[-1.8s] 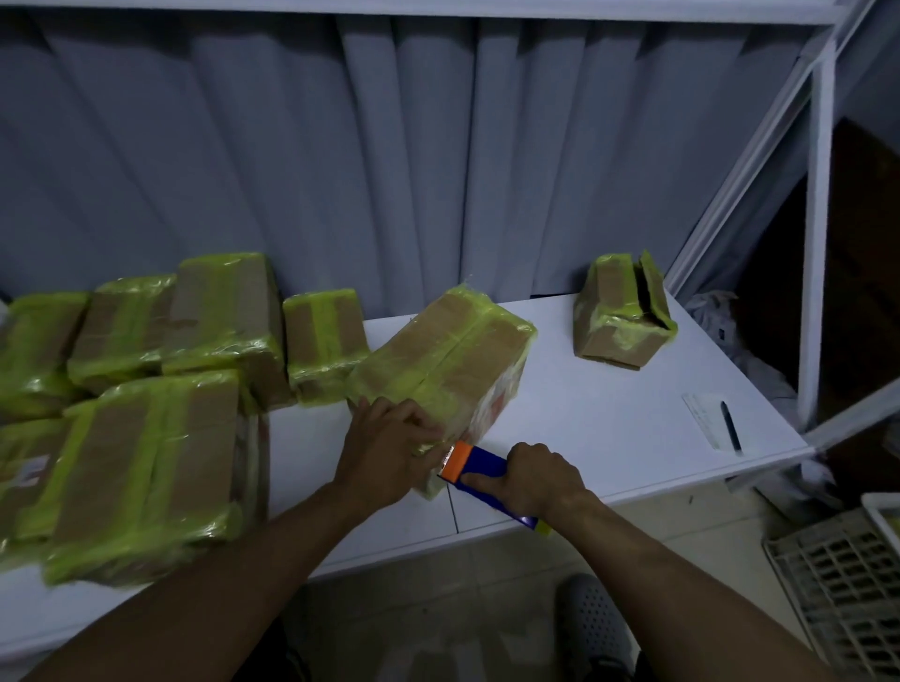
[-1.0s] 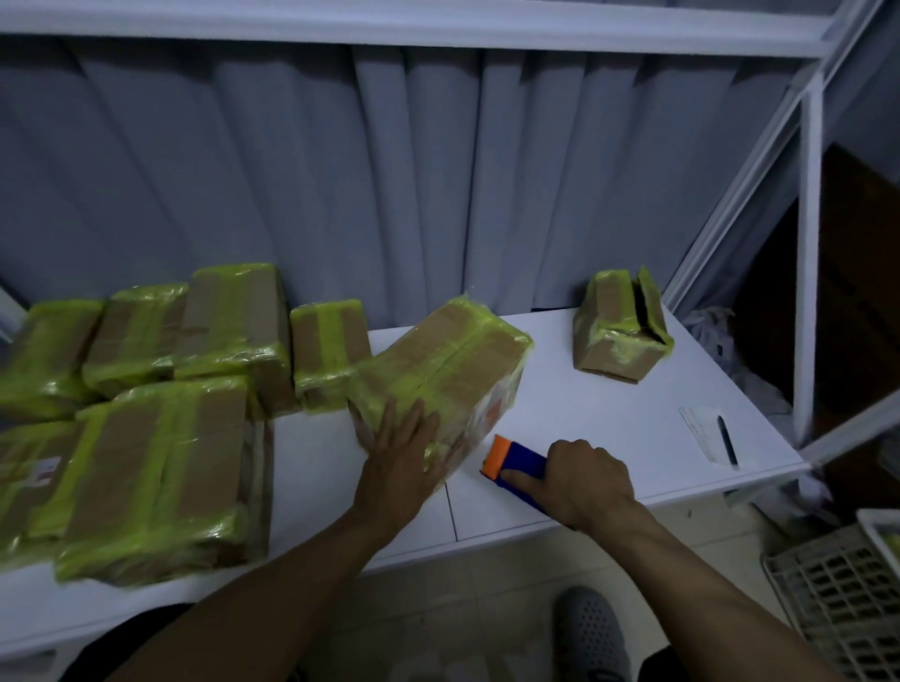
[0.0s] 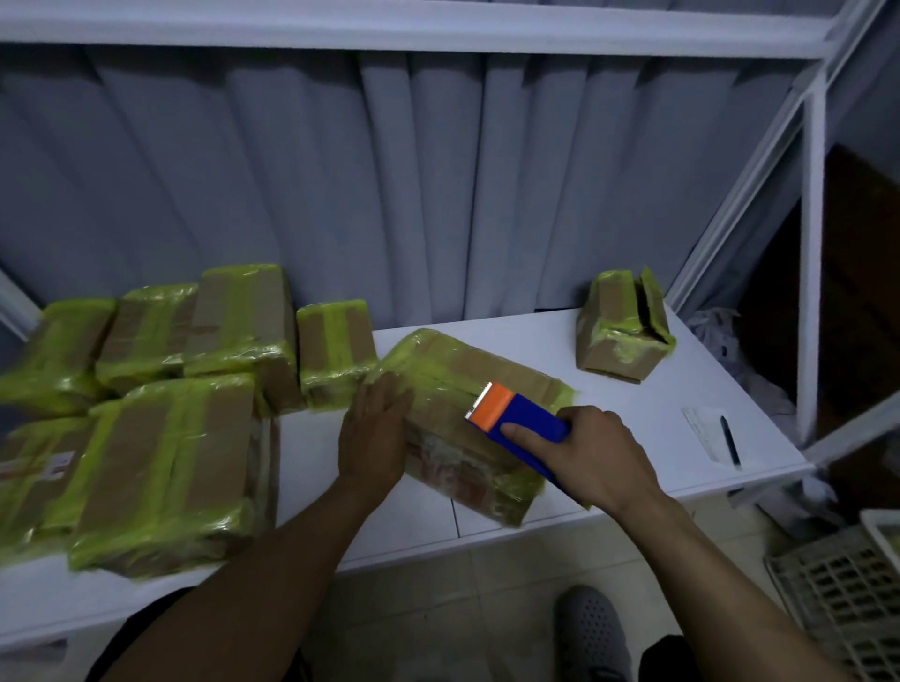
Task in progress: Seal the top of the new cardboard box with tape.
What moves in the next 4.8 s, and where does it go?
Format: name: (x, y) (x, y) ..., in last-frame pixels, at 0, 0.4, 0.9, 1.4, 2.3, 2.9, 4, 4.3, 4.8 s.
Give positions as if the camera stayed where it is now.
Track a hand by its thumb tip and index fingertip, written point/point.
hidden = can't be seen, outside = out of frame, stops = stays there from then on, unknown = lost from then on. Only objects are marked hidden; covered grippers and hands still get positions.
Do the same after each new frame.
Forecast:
blue and orange tape dispenser: (526, 426) (563, 401) (560, 401) (539, 426) (524, 442) (521, 441) (492, 457) stops
long cardboard box with yellow tape: (467, 419) (464, 416) (496, 400) (478, 393) (478, 385) stops
left hand: (405, 426)/(406, 392) (502, 444)/(479, 414) (545, 479)/(531, 448) (454, 465)/(475, 424) (457, 418)/(467, 419) (449, 418)/(457, 420) (400, 438)/(402, 440) (422, 433)/(424, 433) (433, 430)/(441, 417)
right hand: (506, 428)/(556, 449) (547, 401)/(587, 426) (544, 398)/(588, 421) (525, 429)/(562, 442) (516, 453)/(533, 448) (513, 444)/(532, 451) (469, 464)/(517, 449) stops

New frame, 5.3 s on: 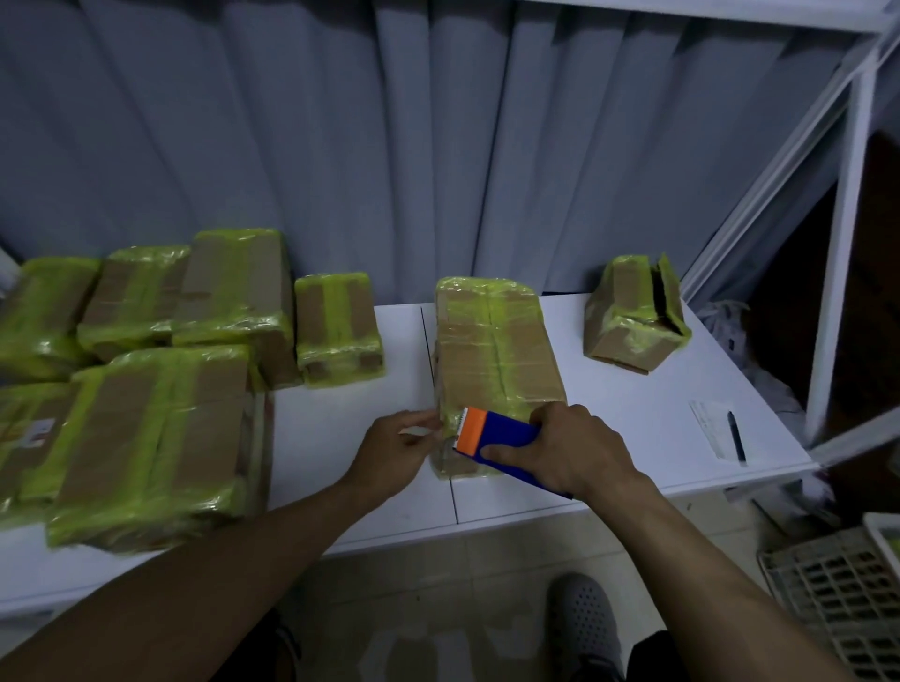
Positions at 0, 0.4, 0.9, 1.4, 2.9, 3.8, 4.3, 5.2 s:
blue and orange tape dispenser: (506, 443) (506, 442) (542, 441) (528, 440) (547, 447) (549, 458) (542, 456) (580, 474)
long cardboard box with yellow tape: (496, 368) (496, 368) (494, 365) (485, 369) (478, 370) (466, 375) (462, 373) (458, 377)
left hand: (439, 433)/(443, 407) (451, 441)/(451, 408) (436, 428)/(439, 404) (424, 441)/(451, 414) (475, 457)/(476, 430) (440, 435)/(453, 433) (477, 451)/(482, 430) (445, 444)/(458, 426)
right hand: (481, 447)/(530, 440) (483, 446)/(527, 435) (521, 447)/(572, 435) (506, 448)/(551, 415) (526, 457)/(573, 431) (530, 468)/(575, 443) (524, 462)/(566, 435) (563, 482)/(603, 476)

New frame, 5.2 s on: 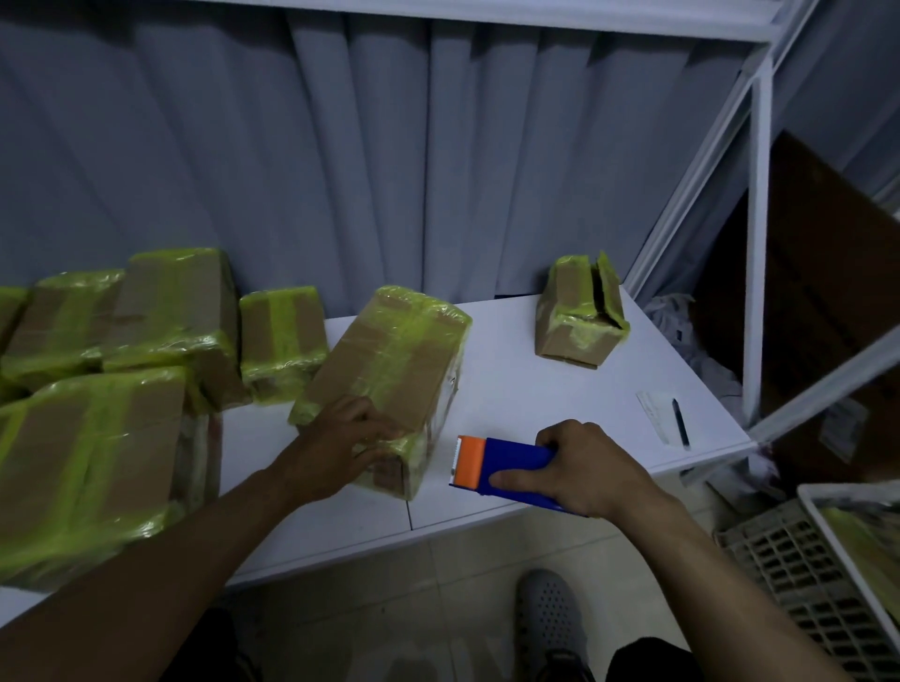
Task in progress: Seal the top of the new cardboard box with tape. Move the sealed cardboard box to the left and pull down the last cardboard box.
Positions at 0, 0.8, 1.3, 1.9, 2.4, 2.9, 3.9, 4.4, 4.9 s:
blue and orange tape dispenser: (509, 468) (467, 457) (455, 458) (498, 429) (457, 384) (395, 393) (484, 380) (642, 363) (644, 352)
long cardboard box with yellow tape: (390, 382) (389, 381) (388, 381) (397, 389) (404, 431) (346, 465) (241, 426) stops
left hand: (385, 451)/(397, 431) (403, 456)/(410, 432) (407, 460)/(415, 432) (421, 431)/(404, 384) (447, 473)/(435, 411) (381, 518)/(362, 441) (411, 405)/(423, 376) (576, 344)/(574, 329) (566, 331)/(564, 326)
right hand: (491, 477)/(533, 469) (442, 458)/(489, 444) (437, 458)/(486, 451) (482, 425)/(530, 443) (444, 385)/(483, 402) (380, 395)/(426, 400) (474, 372)/(507, 403) (624, 351)/(637, 382) (615, 347)/(632, 366)

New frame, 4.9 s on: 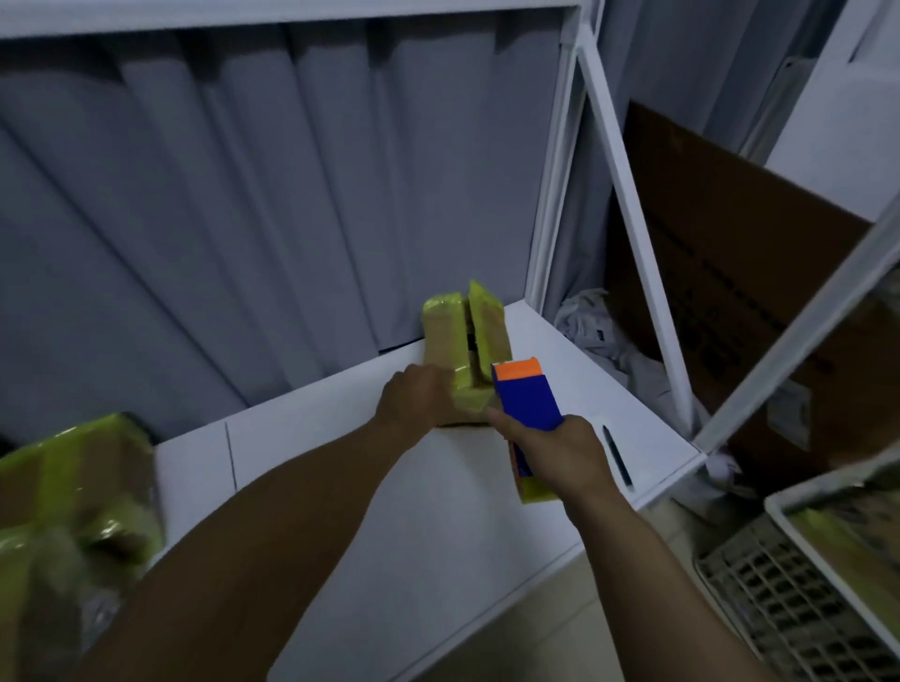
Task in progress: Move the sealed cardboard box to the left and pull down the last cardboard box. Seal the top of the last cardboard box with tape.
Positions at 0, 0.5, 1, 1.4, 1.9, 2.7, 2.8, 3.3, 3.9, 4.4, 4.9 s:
blue and orange tape dispenser: (529, 412) (446, 466) (400, 531) (375, 542) (377, 544) (352, 587) (353, 595) (325, 599) (344, 592) (338, 606) (340, 607)
small cardboard box with yellow tape: (465, 354) (400, 516) (366, 611) (375, 624) (367, 643) (345, 660) stops
left hand: (444, 393)/(444, 385) (306, 558)/(349, 528) (316, 626)/(319, 555) outside/(336, 598) outside/(324, 607) (159, 566)/(231, 584) (175, 578)/(226, 594) (190, 593)/(200, 600) (169, 642)/(168, 658) (228, 655)/outside (242, 628)/(272, 644)
right hand: (489, 417)/(521, 431) (404, 509)/(461, 491) (369, 575)/(422, 564) (349, 589)/(393, 566) (354, 593)/(396, 561) outside/(356, 596) outside/(353, 603) outside/(343, 600) (309, 587)/(392, 586) (301, 606)/(375, 576) (301, 609)/(381, 576)

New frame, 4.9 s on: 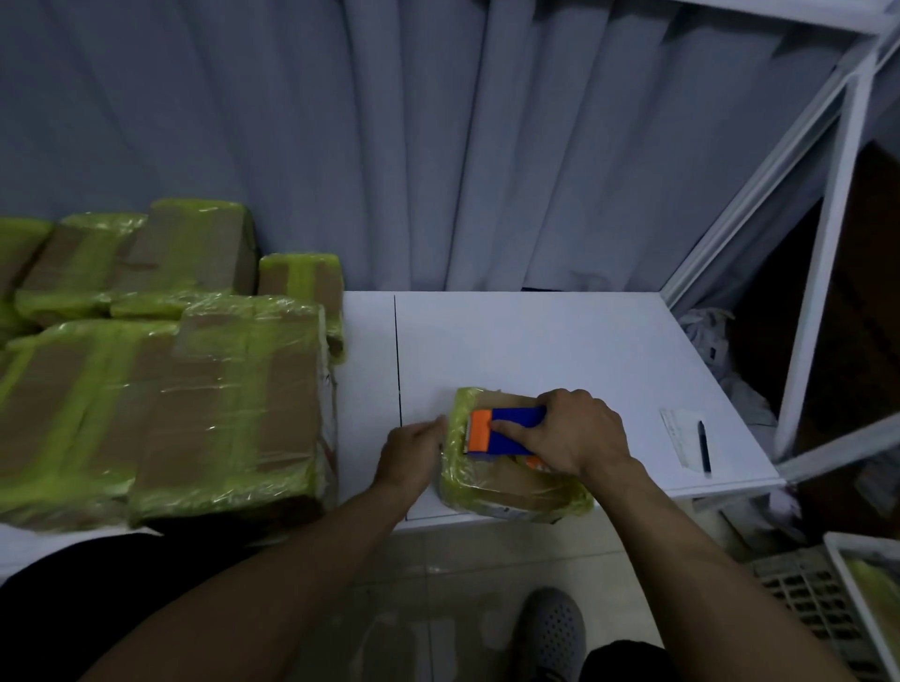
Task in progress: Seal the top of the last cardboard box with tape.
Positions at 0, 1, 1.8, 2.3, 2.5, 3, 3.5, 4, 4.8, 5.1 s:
blue and orange tape dispenser: (513, 433) (530, 427) (548, 434) (518, 427) (519, 428) (569, 443) (512, 426) (568, 426) (556, 437) (576, 440)
small cardboard box with yellow tape: (512, 461) (523, 465) (517, 464) (485, 454) (484, 453) (494, 454) (453, 434) (458, 429) (450, 414) (459, 414)
left hand: (440, 420)/(453, 439) (485, 474)/(474, 397) (464, 457)/(467, 399) (478, 487)/(455, 410) (475, 488)/(451, 412) (480, 489)/(457, 412) (450, 481)/(443, 398) (469, 475)/(454, 402) (502, 488)/(493, 409) (507, 476)/(498, 410)
right hand: (494, 421)/(540, 429) (536, 414)/(556, 426) (545, 421)/(580, 431) (522, 410)/(538, 425) (524, 412)/(540, 429) (569, 420)/(581, 439) (510, 407)/(529, 431) (572, 405)/(587, 432) (556, 414)/(566, 443) (581, 420)/(586, 445)

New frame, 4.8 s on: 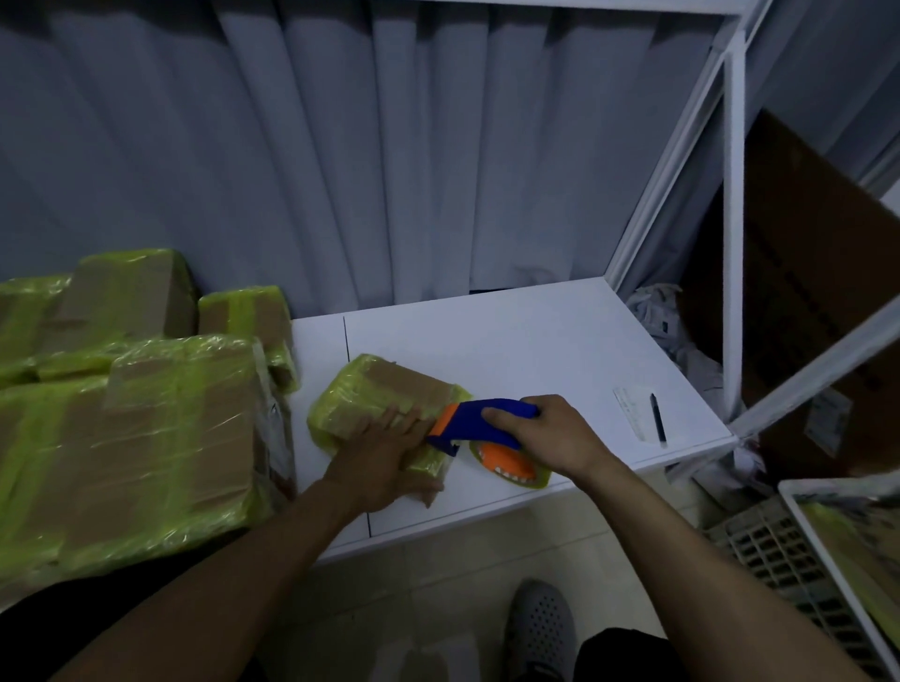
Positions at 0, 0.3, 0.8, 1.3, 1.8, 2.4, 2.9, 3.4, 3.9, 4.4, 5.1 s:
blue and orange tape dispenser: (489, 430) (506, 430) (540, 460) (546, 463) (546, 488) (500, 469) (498, 471) (548, 452) (482, 462) (472, 461) (503, 459)
left hand: (445, 489)/(435, 413) (447, 476)/(441, 413) (443, 479)/(455, 412) (446, 473)/(458, 413) (463, 457)/(455, 413) (455, 444)/(446, 413) (450, 436)/(445, 410) (415, 475)/(416, 432) (397, 392)/(407, 417) (388, 438)/(390, 443) (379, 431)/(391, 436)
right hand: (485, 409)/(502, 435) (506, 410)/(518, 434) (542, 444)/(553, 466) (538, 436)/(550, 463) (530, 470)/(553, 493) (486, 452)/(510, 478) (487, 462)/(521, 477) (562, 424)/(547, 458) (494, 428)/(489, 469) (474, 423)/(468, 458) (496, 443)/(509, 460)

